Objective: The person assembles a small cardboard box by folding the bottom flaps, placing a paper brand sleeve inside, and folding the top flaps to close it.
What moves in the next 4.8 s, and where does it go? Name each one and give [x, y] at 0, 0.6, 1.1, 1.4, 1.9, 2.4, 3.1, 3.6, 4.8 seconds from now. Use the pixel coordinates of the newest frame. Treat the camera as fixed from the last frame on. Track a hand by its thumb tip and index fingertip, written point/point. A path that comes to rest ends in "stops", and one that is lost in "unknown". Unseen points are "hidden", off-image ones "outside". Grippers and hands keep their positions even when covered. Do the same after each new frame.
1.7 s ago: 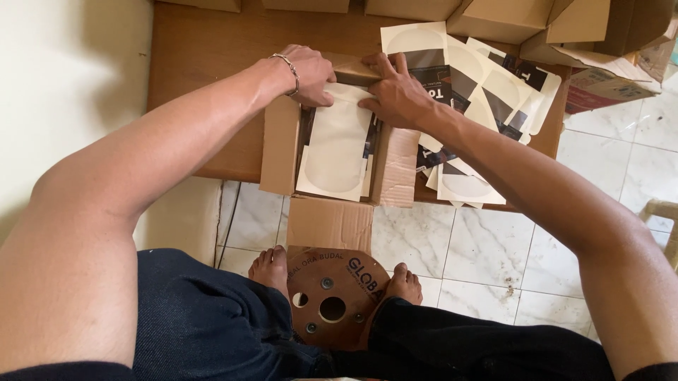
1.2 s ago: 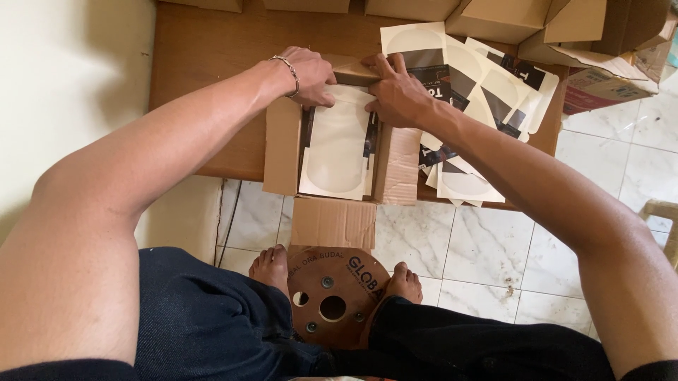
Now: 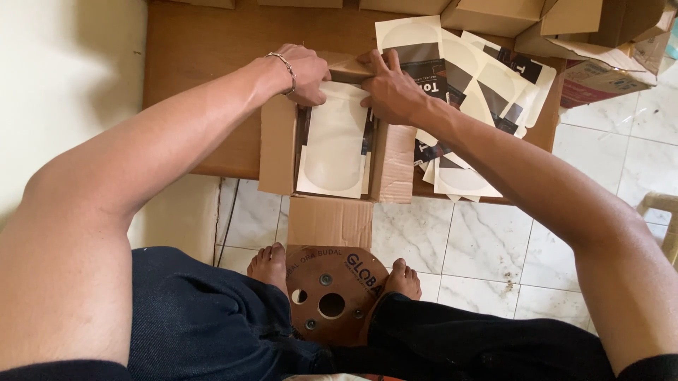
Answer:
left hand: [316, 95]/[324, 84] [331, 100]/[329, 80] [341, 97]/[310, 95] [350, 99]/[314, 87] [330, 102]/[330, 78] [315, 94]/[305, 87] [342, 98]/[310, 94] [324, 102]/[315, 92] [346, 98]/[311, 96]
right hand: [361, 104]/[369, 96] [359, 108]/[376, 96] [353, 107]/[372, 95] [351, 102]/[376, 99] [354, 103]/[366, 93] [370, 104]/[360, 94] [347, 100]/[368, 97] [360, 110]/[379, 102] [347, 99]/[372, 97]

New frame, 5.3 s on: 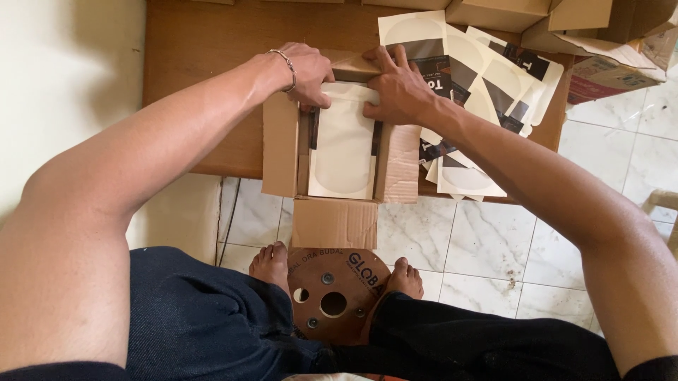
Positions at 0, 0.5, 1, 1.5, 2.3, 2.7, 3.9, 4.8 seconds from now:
left hand: [316, 102]/[306, 97] [324, 99]/[308, 99] [329, 97]/[310, 96] [345, 97]/[313, 99] [315, 100]/[306, 93] [328, 97]/[309, 91] [330, 90]/[319, 97] [326, 89]/[330, 85]
right hand: [365, 109]/[377, 98] [376, 110]/[383, 102] [366, 109]/[375, 101] [350, 101]/[374, 100] [378, 109]/[378, 100] [379, 93]/[368, 82] [379, 96]/[361, 81] [385, 89]/[369, 83]

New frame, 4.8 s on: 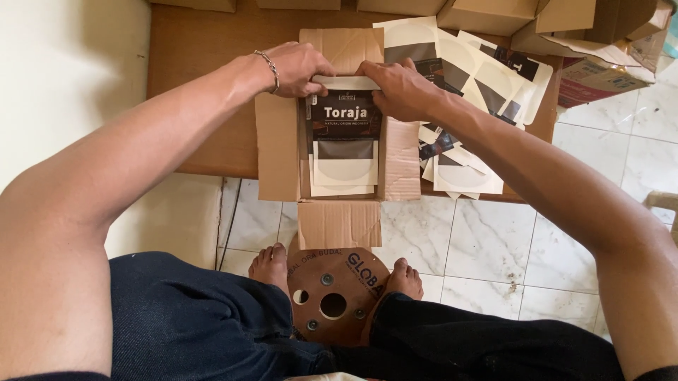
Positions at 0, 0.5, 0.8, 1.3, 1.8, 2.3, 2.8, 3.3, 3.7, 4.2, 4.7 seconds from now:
black and cream Toraja paper sleeve: [345, 131] [338, 142] stops
left hand: [324, 91]/[328, 88] [325, 107]/[314, 104] [339, 111]/[323, 103] [344, 102]/[313, 109] [335, 111]/[304, 106] [349, 109]/[310, 106] [323, 110]/[310, 116] [341, 112]/[312, 112] [329, 111]/[310, 112] [317, 108]/[322, 82] [322, 175]/[353, 127]
right hand: [380, 90]/[365, 84] [377, 105]/[363, 102] [351, 106]/[370, 104] [351, 107]/[371, 103] [367, 111]/[361, 103] [351, 110]/[369, 114] [370, 116]/[359, 109] [347, 109]/[379, 114] [367, 117]/[367, 112] [369, 119]/[363, 85] [374, 162]/[357, 123]

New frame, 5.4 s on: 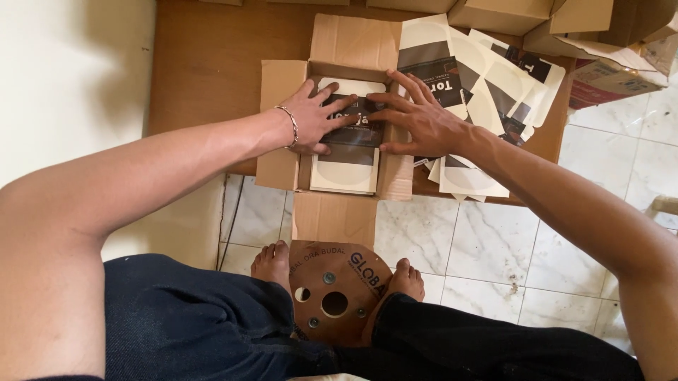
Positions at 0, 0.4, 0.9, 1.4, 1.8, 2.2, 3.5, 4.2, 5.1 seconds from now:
black and cream Toraja paper sleeve: [347, 134] [348, 134] [348, 135] [349, 129] [347, 128] [347, 128] [346, 128] [345, 130] [331, 132]
left hand: [331, 154]/[360, 116] [327, 152]/[356, 118] [330, 147]/[354, 116] [333, 143]/[356, 111] [328, 145]/[349, 112] [330, 157]/[348, 110] [328, 147]/[347, 110] [328, 143]/[346, 110] [321, 141]/[338, 111]
right hand: [381, 151]/[367, 118] [377, 151]/[371, 121] [379, 152]/[378, 107] [387, 138]/[416, 60] [391, 135]/[431, 58] [392, 131]/[429, 64] [398, 121]/[404, 50] [362, 136]/[370, 74] [370, 173]/[364, 111]

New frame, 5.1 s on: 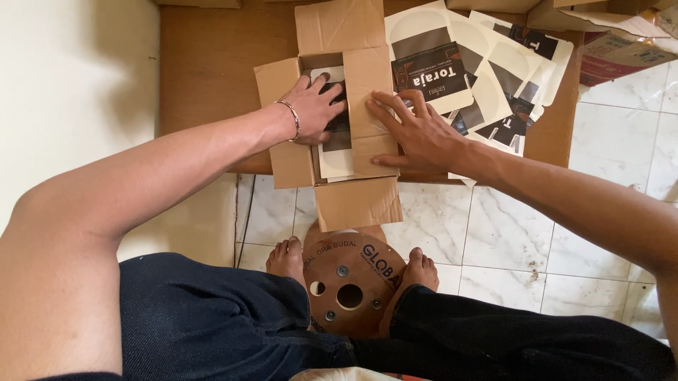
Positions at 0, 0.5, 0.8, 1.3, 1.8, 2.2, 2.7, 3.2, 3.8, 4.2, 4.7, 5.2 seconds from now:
black and cream Toraja paper sleeve: [336, 126] [330, 118] [328, 115] [332, 117] [329, 111] stops
left hand: [327, 135]/[341, 104] [324, 127]/[336, 96] [325, 126]/[338, 94] [326, 127]/[340, 93] [320, 125]/[339, 96] [321, 120]/[337, 96] [320, 116]/[334, 97] [320, 116]/[334, 99] [320, 112]/[332, 95] [311, 90]/[303, 28] [308, 98]/[280, 66] [310, 71]/[298, 21]
right hand: [375, 162]/[366, 101] [380, 155]/[372, 132] [390, 205]/[368, 138] [383, 188]/[372, 134] [377, 177]/[376, 138] [380, 141]/[377, 121] [379, 143]/[369, 122] [380, 145]/[373, 125] [380, 147]/[373, 126] [376, 147]/[367, 124] [373, 155]/[367, 125] [372, 154]/[369, 123]

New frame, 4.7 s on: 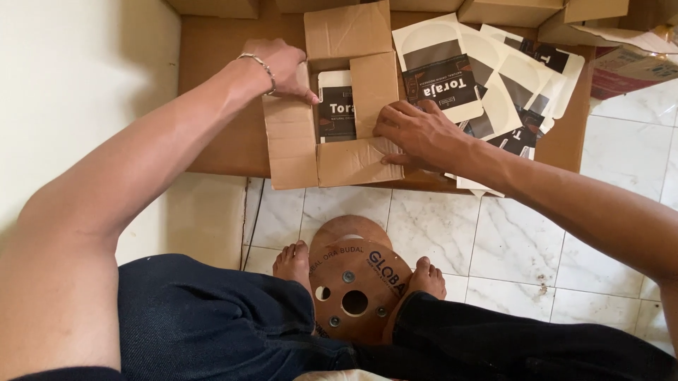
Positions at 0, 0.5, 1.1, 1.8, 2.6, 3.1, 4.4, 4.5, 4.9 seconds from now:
small brown cardboard box: [355, 120] [356, 118] [358, 115] [359, 116] [363, 118] [369, 116] [357, 111] stops
left hand: [320, 106]/[294, 74] [323, 80]/[313, 32] [354, 115]/[352, 71] [336, 132]/[340, 44] [342, 132]/[345, 42] [339, 68]/[332, 20] [310, 42]/[320, 26] [304, 49]/[324, 26] [330, 33]/[322, 39]
right hand: [382, 163]/[377, 133] [381, 162]/[379, 131] [380, 160]/[378, 127] [379, 162]/[373, 122] [388, 165]/[353, 110] [373, 148]/[374, 106] [403, 139]/[389, 101] [400, 140]/[392, 101] [398, 142]/[400, 102]

